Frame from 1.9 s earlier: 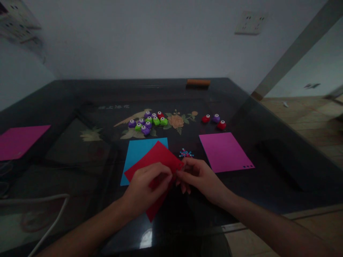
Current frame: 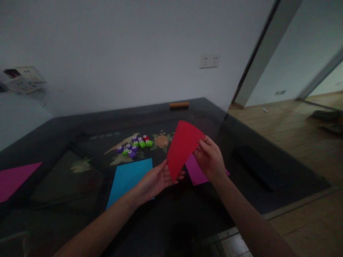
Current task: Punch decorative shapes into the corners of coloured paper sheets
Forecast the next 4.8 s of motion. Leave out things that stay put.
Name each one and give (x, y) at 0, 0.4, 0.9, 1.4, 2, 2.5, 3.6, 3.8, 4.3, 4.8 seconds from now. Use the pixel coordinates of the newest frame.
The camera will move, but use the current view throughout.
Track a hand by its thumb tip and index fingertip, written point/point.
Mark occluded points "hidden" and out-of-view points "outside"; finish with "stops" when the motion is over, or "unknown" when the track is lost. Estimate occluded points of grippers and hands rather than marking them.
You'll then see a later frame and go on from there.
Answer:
red paper sheet: (183, 147) (167, 144) (155, 149) (156, 145) (155, 146) (158, 148) (186, 151) (204, 159) (206, 163) (206, 164)
left hand: (169, 160)/(181, 167) (155, 150)/(157, 146) (145, 147)/(146, 139) (145, 147)/(147, 138) (145, 147)/(145, 137) (147, 148)/(149, 140) (170, 150)/(160, 133) (187, 156)/(187, 152) (189, 162)/(187, 157) (189, 165)/(187, 161)
right hand: (200, 141)/(201, 142) (189, 146)/(190, 146) (174, 157)/(175, 159) (173, 159)/(173, 160) (175, 153)/(174, 160) (179, 151)/(177, 153) (200, 145)/(200, 143) (215, 151)/(214, 149) (215, 155)/(215, 153) (214, 156)/(214, 152)

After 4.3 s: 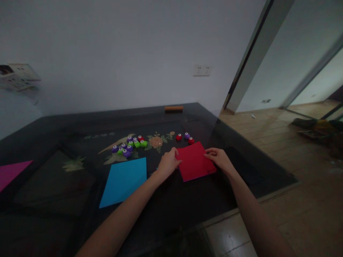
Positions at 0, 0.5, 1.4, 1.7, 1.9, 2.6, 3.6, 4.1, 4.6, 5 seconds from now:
left hand: (181, 162)/(179, 157) (180, 164)/(179, 160) (179, 150)/(178, 145) (179, 152)/(177, 145) (179, 153)/(177, 146) (179, 152)/(177, 146) (178, 153)/(177, 144) (126, 161)/(133, 155) (119, 165)/(125, 161) (122, 165)/(124, 160)
right hand: (204, 155)/(204, 153) (203, 156)/(203, 153) (206, 152)/(206, 148) (206, 151)/(206, 148) (206, 151)/(205, 148) (205, 151)/(205, 149) (206, 150)/(205, 148) (206, 149)/(205, 149) (197, 142)/(196, 142) (141, 161)/(143, 152)

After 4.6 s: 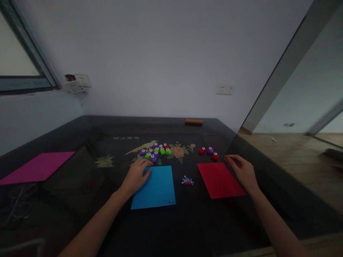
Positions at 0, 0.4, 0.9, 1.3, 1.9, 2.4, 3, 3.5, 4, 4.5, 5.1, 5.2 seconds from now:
bright blue paper sheet: (155, 186) (155, 186) (155, 186) (155, 186) (155, 183) (162, 163) (165, 157) (179, 148) (193, 150) (192, 152) (196, 149) (196, 148)
purple craft punch: (143, 153) (143, 153) (143, 153) (143, 153) (143, 153) (143, 153) (143, 153) (143, 153) (143, 153) (142, 154) (138, 147) (139, 147)
left hand: (150, 169)/(154, 166) (151, 169)/(152, 165) (154, 178)/(152, 165) (154, 178)/(152, 166) (150, 165)/(146, 156) (154, 167)/(149, 174) (151, 162)/(152, 169) (143, 158)/(145, 162) (138, 153)/(136, 147) (143, 157)/(143, 151) (143, 149)/(139, 143) (144, 148)/(140, 143)
right hand: (227, 158)/(225, 158) (168, 169)/(169, 160) (166, 177)/(168, 165) (168, 175)/(168, 166) (168, 165)/(170, 166) (178, 152)/(180, 154) (173, 164)/(178, 168) (184, 160)/(185, 159) (195, 162)/(195, 160) (193, 164)/(193, 161) (195, 162)/(196, 159) (195, 162)/(196, 159)

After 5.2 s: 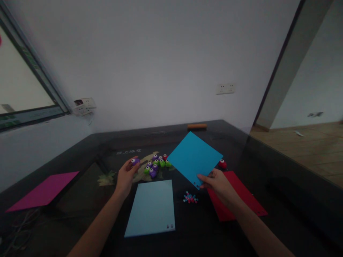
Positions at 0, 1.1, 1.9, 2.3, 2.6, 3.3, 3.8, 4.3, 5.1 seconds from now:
bright blue paper sheet: (195, 158) (196, 156) (192, 155) (192, 155) (190, 156) (188, 172) (187, 177) stops
purple craft punch: (135, 162) (181, 185) (185, 189) stops
left hand: (140, 163)/(137, 157) (183, 186)/(180, 182) (187, 191)/(183, 184) (187, 192)/(183, 184) (187, 192)/(183, 185) (187, 191)/(187, 190) stops
right hand: (196, 175)/(197, 170) (194, 175)/(195, 174) (193, 179)/(194, 177) (192, 180)/(194, 178) (191, 181)/(194, 181) (188, 186)/(192, 188) stops

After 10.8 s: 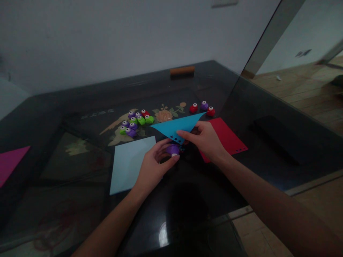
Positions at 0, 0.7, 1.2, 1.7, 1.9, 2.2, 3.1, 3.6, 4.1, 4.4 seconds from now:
bright blue paper sheet: (178, 126) (179, 126) (179, 126) (179, 125) (180, 122) (179, 123) (183, 117) (181, 120) (184, 115) (160, 133)
purple craft punch: (174, 150) (173, 152) (174, 153) (169, 149) (164, 143) (163, 144) hidden hidden hidden (204, 107)
left hand: (179, 155)/(174, 139) (173, 158)/(175, 140) (170, 158)/(178, 144) (171, 153)/(172, 141) (168, 146)/(165, 137) (163, 141)/(165, 136) unknown
right hand: (176, 132)/(180, 134) (177, 131)/(181, 132) (177, 132)/(181, 133) (178, 130)/(182, 131) (179, 129)/(182, 129) (179, 131)/(180, 130) (183, 128)/(181, 124) (179, 131)/(178, 127) (187, 131)/(181, 126) (183, 146)/(176, 144)

